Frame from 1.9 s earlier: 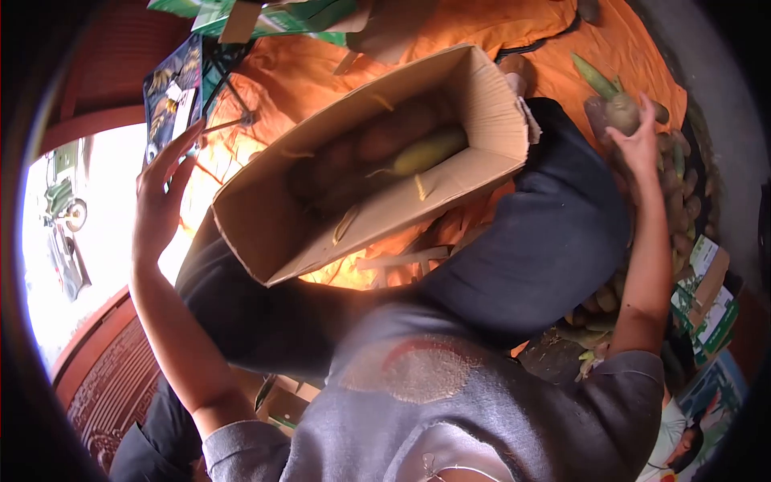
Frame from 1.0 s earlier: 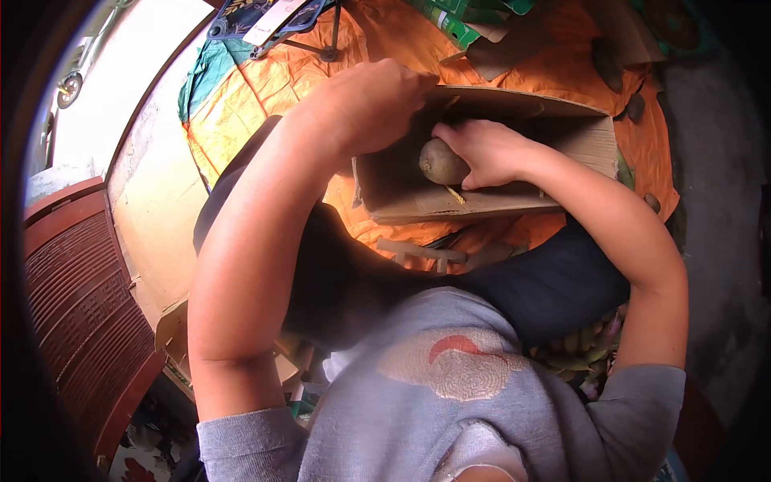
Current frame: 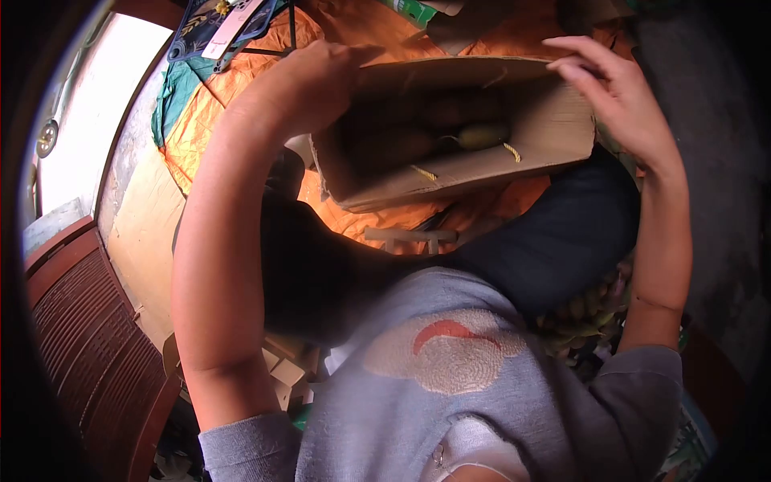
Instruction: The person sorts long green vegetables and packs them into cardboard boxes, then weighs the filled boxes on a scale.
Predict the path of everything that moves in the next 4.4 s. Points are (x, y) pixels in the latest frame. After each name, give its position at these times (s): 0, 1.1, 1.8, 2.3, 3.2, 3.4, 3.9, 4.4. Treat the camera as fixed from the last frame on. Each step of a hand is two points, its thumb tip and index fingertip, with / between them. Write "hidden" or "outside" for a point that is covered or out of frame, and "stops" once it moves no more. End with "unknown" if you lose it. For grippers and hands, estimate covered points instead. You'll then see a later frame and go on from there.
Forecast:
large purple oblong vegetable: hidden (609, 227) (606, 211) (613, 205) (467, 124) (478, 120) (489, 115) (489, 115)
left hand: (358, 73)/(378, 50) (340, 47)/(359, 36) (234, 49)/(243, 38) (285, 6)/outside (367, 74)/(383, 58) (364, 73)/(381, 61) (398, 56)/(406, 47) (535, 475)/(561, 470)
right hand: (572, 72)/(556, 50) (546, 249)/(543, 252) (595, 221)/(621, 217) (606, 211)/(617, 217) (513, 145)/(490, 92) (515, 139)/(495, 91) (701, 173)/(707, 159) (686, 194)/(676, 170)

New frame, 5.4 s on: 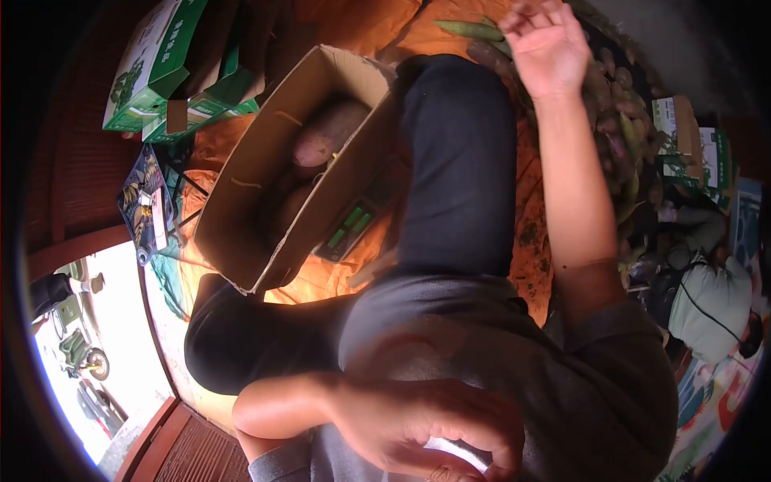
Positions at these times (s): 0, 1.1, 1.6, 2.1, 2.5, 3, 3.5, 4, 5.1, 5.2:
green oblong vegetable: hidden hidden hidden hidden hidden (538, 236) (598, 77) (282, 143) (289, 181) (289, 181)
left hand: outside/(509, 481) (130, 253)/(128, 248) (166, 302)/(169, 304) (165, 302)/(168, 306) (159, 312)/(163, 314) (158, 309)/(156, 301) (172, 205)/(169, 184) (204, 207)/(205, 198) (192, 202)/(191, 178) (192, 202)/(191, 179)
right hand: (567, 10)/outside (537, 251)/(539, 245) (565, 223)/(573, 222) (562, 239)/(565, 235) (557, 247)/(558, 239) (537, 241)/(552, 232) (581, 84)/(600, 82) (253, 173)/(233, 147) (428, 36)/(431, 22) (426, 42)/(427, 27)

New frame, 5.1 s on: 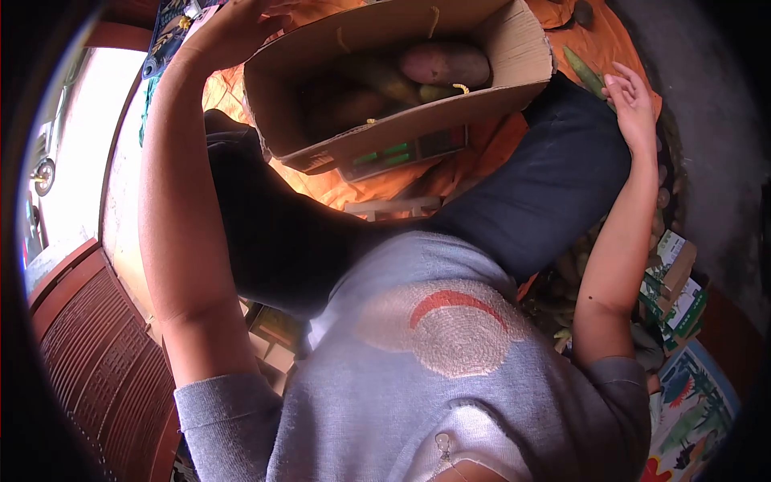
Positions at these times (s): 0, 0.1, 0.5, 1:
left hand: (283, 21)/outside (284, 21)/outside (265, 25)/(287, 2) (247, 31)/(267, 12)
right hand: (609, 75)/(613, 65) (603, 76)/(606, 65) (658, 126)/(660, 114) (549, 253)/(549, 249)

